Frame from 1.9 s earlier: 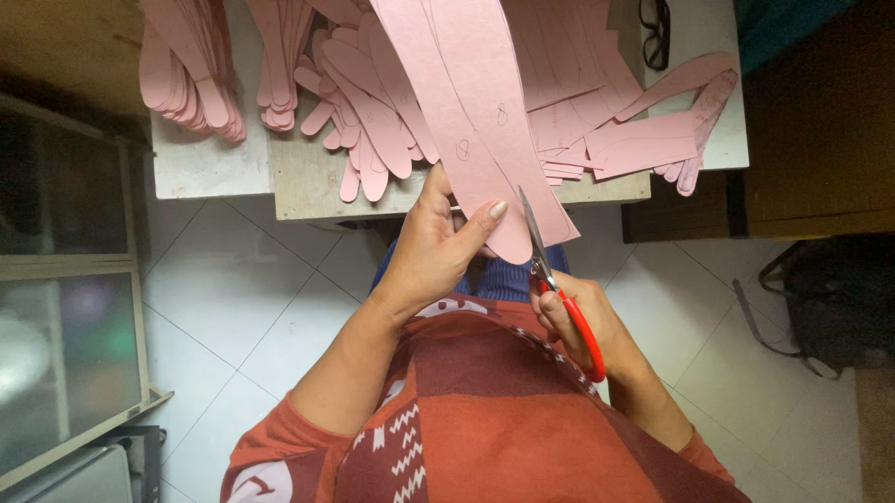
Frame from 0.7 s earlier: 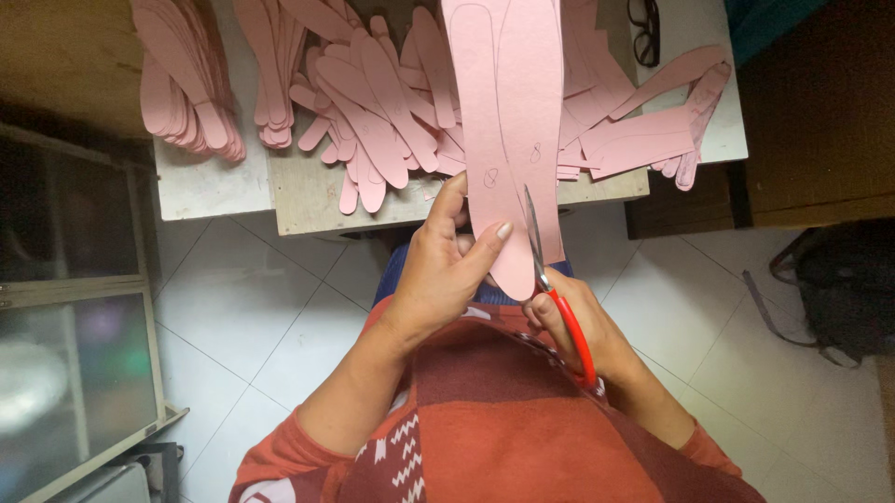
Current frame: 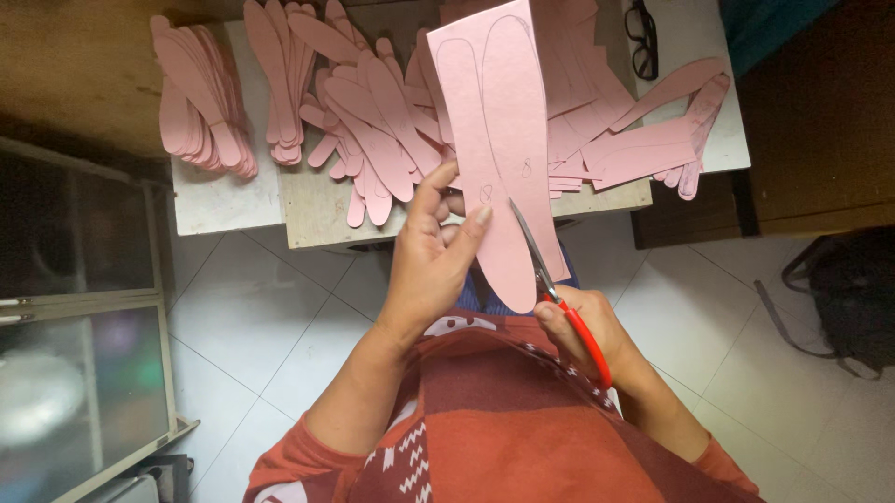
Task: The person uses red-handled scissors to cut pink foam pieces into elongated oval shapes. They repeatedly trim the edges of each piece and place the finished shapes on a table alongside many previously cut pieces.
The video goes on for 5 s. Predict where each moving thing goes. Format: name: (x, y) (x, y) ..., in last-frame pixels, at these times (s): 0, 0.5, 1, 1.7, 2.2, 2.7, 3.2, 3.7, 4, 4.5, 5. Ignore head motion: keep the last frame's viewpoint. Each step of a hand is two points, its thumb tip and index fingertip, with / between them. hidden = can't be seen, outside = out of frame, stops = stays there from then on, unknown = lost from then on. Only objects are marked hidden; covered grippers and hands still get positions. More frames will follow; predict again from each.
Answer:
red-handled scissors: (551, 288) (548, 293) (549, 293) (558, 306) (559, 306) (557, 316) (554, 317) (549, 304) (578, 341) (579, 323) (535, 243)
pink foam insole shape: (482, 177) (481, 190) (498, 215) (499, 216) (509, 257) (509, 263) (508, 262) (494, 245) (520, 271) (522, 274) (521, 266)
pink foam strip with traced outline: (523, 145) (520, 156) (538, 171) (533, 166) (540, 197) (543, 204) (544, 206) (525, 193) (552, 210) (553, 215) (545, 204)
left hand: (485, 212)/(464, 159) (479, 214)/(456, 165) (497, 235)/(480, 189) (495, 234)/(477, 188) (496, 226)/(484, 190) (500, 233)/(493, 203) (500, 230)/(493, 198) (478, 216)/(469, 185) (508, 236)/(500, 206) (512, 244)/(487, 185) (508, 238)/(483, 185)
right hand: (539, 305)/(554, 330) (538, 318)/(537, 329) (534, 318)/(520, 299) (533, 303)/(525, 300) (521, 323)/(521, 297) (519, 318)/(514, 300) (521, 314)/(514, 302) (527, 323)/(511, 291) (519, 327)/(508, 293) (532, 323)/(517, 295) (530, 306)/(520, 275)

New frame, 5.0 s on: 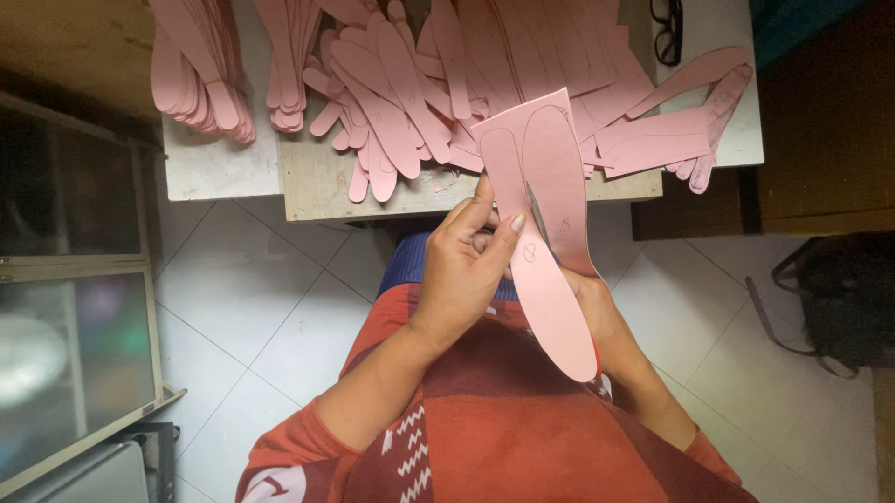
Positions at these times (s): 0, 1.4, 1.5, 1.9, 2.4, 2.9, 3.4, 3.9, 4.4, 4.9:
red-handled scissors: (543, 229) (538, 210) (537, 216) (561, 269) (559, 265) (559, 263) (554, 250) (551, 218) (557, 221) (564, 232)
pink foam insole shape: (530, 253) (544, 267) (538, 260) (542, 290) (547, 300) (545, 299) (533, 284) (521, 289) (504, 297) (479, 294)
pink foam strip with traced outline: (559, 190) (562, 199) (556, 193) (566, 205) (576, 202) (573, 203) (563, 192) (575, 173) (584, 186) (584, 201)
left hand: (518, 223)/(496, 166) (513, 201)/(494, 161) (505, 194)/(490, 152) (521, 223)/(499, 156) (533, 228)/(520, 159) (530, 225)/(511, 158) (519, 179)/(513, 189) (531, 178)/(524, 186) (536, 181)/(532, 188) (543, 182)/(542, 179)
right hand: (534, 293)/(525, 261) (494, 215)/(501, 176) (513, 248)/(513, 210) (538, 318)/(523, 261) (514, 311)/(512, 234) (520, 300)/(519, 253) (536, 272)/(525, 267) (548, 239)/(531, 229) (555, 245)/(546, 258) (556, 248)/(559, 268)

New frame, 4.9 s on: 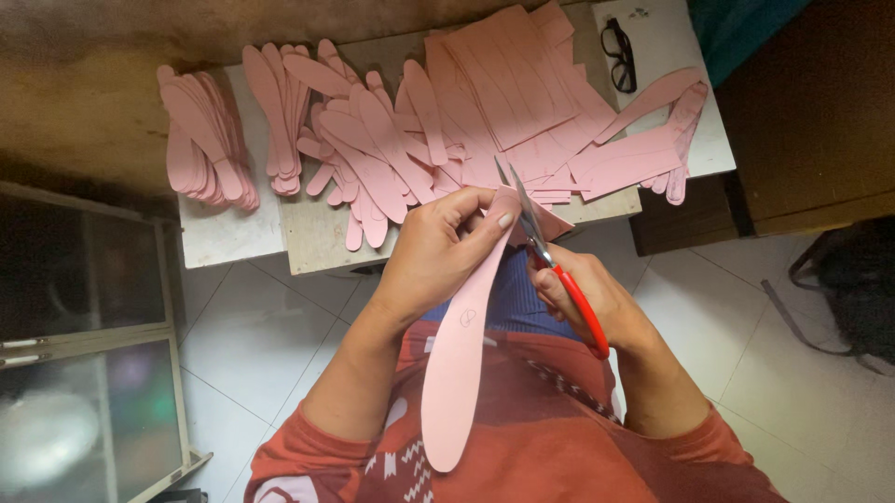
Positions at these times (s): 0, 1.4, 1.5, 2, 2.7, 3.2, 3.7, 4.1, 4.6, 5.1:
red-handled scissors: (543, 254) (542, 245) (542, 247) (540, 252) (531, 250) (535, 241) (535, 242) (529, 230) (524, 216) (517, 212)
pink foam insole shape: (466, 321) (416, 272) (412, 272) (396, 256) (381, 174) (394, 161) (408, 113) (421, 87) (425, 79) (440, 86)
pink foam strip with traced outline: (551, 224) (454, 189) (453, 189) (441, 192) (444, 134) (441, 112) (483, 88) (476, 86) (461, 180) (461, 180)
left hand: (510, 211)/(511, 208) (512, 215)/(511, 183) (509, 216)/(509, 184) (499, 215)/(492, 174) (501, 194)/(478, 161) (512, 201)/(490, 160) (503, 199)/(486, 140) (491, 188)/(478, 121) (486, 171)/(473, 110) (484, 155)/(473, 137)
right hand: (536, 271)/(545, 289) (547, 267)/(503, 255) (547, 266)/(506, 257) (547, 269)/(519, 289) (534, 264)/(516, 287) (541, 252)/(516, 268) (534, 253)/(540, 282) (530, 242)/(545, 275) (517, 224)/(533, 259) (511, 217)/(522, 249)

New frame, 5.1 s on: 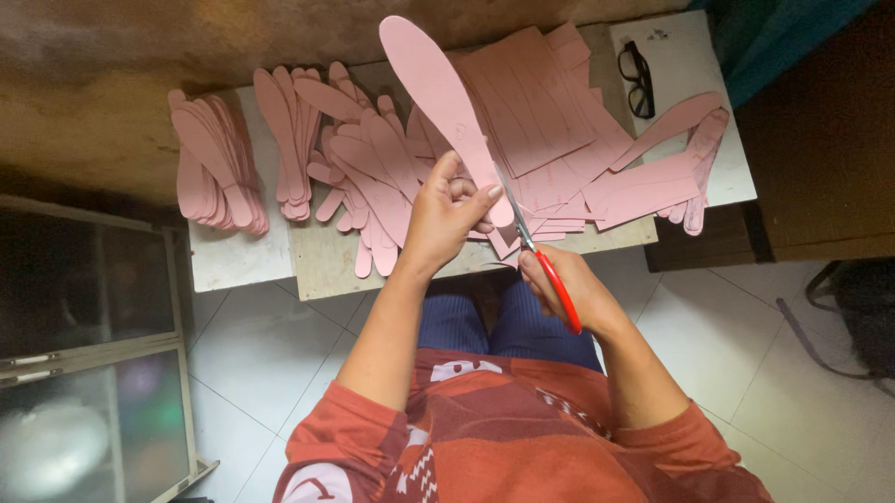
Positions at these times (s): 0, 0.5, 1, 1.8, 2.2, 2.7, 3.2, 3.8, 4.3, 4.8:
red-handled scissors: (530, 245) (525, 236) (530, 209) (519, 219) (522, 215) (482, 193) (500, 198) (533, 270) (587, 271) (595, 294)
pink foam insole shape: (453, 117) (448, 122) (405, 110) (367, 145) (386, 147) (425, 155) (439, 171) stops
pink foam strip with traced outline: (503, 240) (503, 240) (503, 240) (503, 240) (503, 240) (503, 240) (503, 240) (482, 203) (494, 230) (488, 247)
left hand: (497, 189)/(486, 169) (499, 192)/(484, 154) (453, 170)/(431, 130) (405, 180)/(387, 146) (419, 185)/(400, 150) (452, 187)/(431, 156) (438, 195)/(417, 161) (494, 234)/(456, 200) (528, 266)/(527, 251) (462, 208)/(461, 193)
right hand: (524, 251)/(534, 282) (520, 243)/(531, 274) (517, 215)/(533, 249) (500, 232)/(537, 239) (499, 229)/(541, 230) (465, 204)/(500, 205) (477, 200)/(511, 207) (510, 278)/(529, 283) (541, 295)/(559, 284) (560, 324)/(569, 309)

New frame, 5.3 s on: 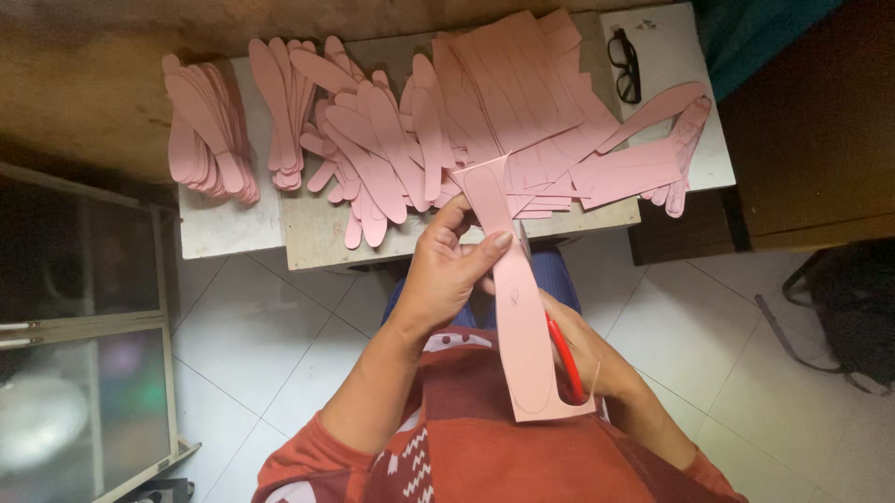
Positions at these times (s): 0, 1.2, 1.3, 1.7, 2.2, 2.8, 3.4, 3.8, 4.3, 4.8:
red-handled scissors: (554, 333) (534, 322) (535, 322) (547, 312) (541, 318) (536, 302) (539, 286) (536, 281) (556, 255) (563, 248)
pink foam strip with traced outline: (513, 291) (495, 284) (495, 284) (510, 293) (504, 287) (505, 289) (517, 305) (514, 301) (527, 311) (519, 306)
left hand: (504, 239)/(499, 202) (493, 232)/(485, 193) (493, 229)/(485, 192) (503, 236)/(495, 194) (497, 232)/(486, 192) (485, 214)/(471, 177) (500, 226)/(487, 187) (495, 213)/(487, 182) (534, 215)/(532, 193) (541, 206)/(541, 186)
right hand: (525, 336)/(505, 290) (534, 347)/(521, 349) (531, 342)/(520, 348) (513, 325)/(491, 279) (504, 317)/(484, 275) (510, 317)/(504, 305) (508, 310)/(493, 262) (508, 305)/(508, 294) (533, 266)/(521, 232) (552, 269)/(531, 259)

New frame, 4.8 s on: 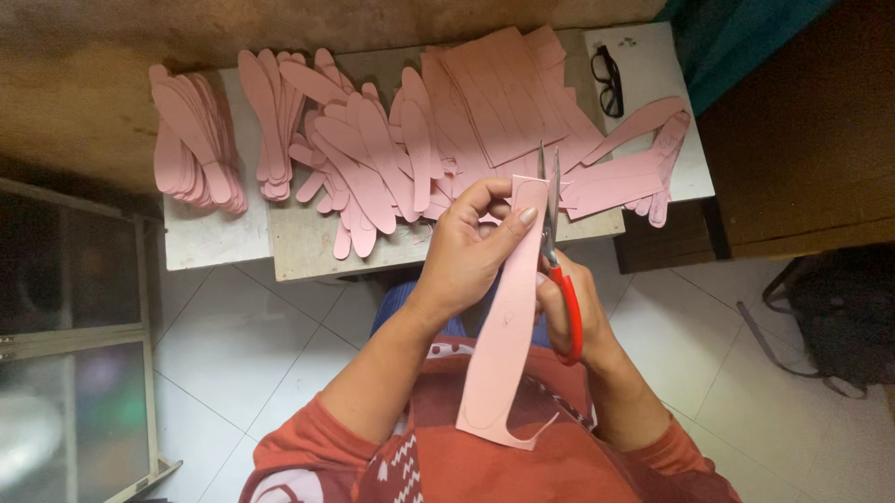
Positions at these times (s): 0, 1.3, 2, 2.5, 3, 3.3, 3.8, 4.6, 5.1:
red-handled scissors: (551, 257) (535, 277) (536, 252) (533, 260) (533, 267) (526, 271) (532, 268) (529, 295) (530, 294)
pink foam strip with traced outline: (509, 314) (412, 318) (406, 223) (404, 221) (398, 202) (390, 166) (404, 158) (435, 134) (468, 138)
left hand: (529, 216)/(529, 196) (484, 254)/(495, 237) (514, 221)/(521, 226) (507, 222)/(515, 237) (502, 224)/(515, 227) (489, 218)/(484, 199) (505, 230)/(498, 197) (489, 243)/(485, 191) (486, 232)/(473, 194)
right hand: (540, 278)/(520, 269) (540, 296)/(541, 319) (538, 275)/(501, 246) (545, 283)/(497, 286) (548, 282)/(514, 311) (537, 286)/(515, 313) (535, 294)/(505, 290) (525, 306)/(539, 334) (523, 306)/(513, 315)

